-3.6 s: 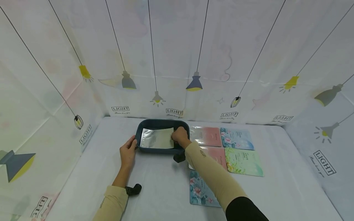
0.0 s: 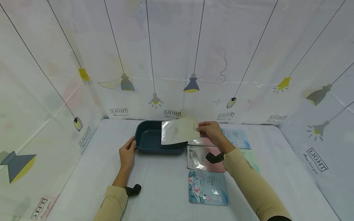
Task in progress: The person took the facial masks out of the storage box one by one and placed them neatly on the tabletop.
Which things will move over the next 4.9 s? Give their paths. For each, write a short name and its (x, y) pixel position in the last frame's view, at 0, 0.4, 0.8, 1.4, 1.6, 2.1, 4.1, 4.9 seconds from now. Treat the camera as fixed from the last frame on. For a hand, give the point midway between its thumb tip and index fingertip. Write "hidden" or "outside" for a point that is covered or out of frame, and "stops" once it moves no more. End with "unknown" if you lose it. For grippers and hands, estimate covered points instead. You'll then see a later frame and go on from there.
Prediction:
cream facial mask packet: (180, 131) (187, 134) (195, 137) (208, 142) (211, 145) (222, 153) (248, 185) (248, 186)
right hand: (201, 127) (208, 129) (215, 132) (229, 138) (234, 141) (243, 150) (266, 184) (270, 180)

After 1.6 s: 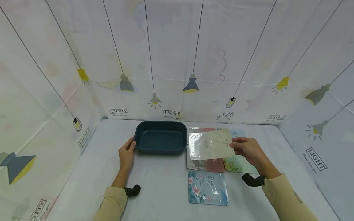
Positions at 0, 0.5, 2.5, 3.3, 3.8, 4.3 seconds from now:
cream facial mask packet: (211, 145) (221, 153) (248, 185) stops
right hand: (233, 141) (242, 150) (266, 183) (270, 179) (261, 158) (245, 143)

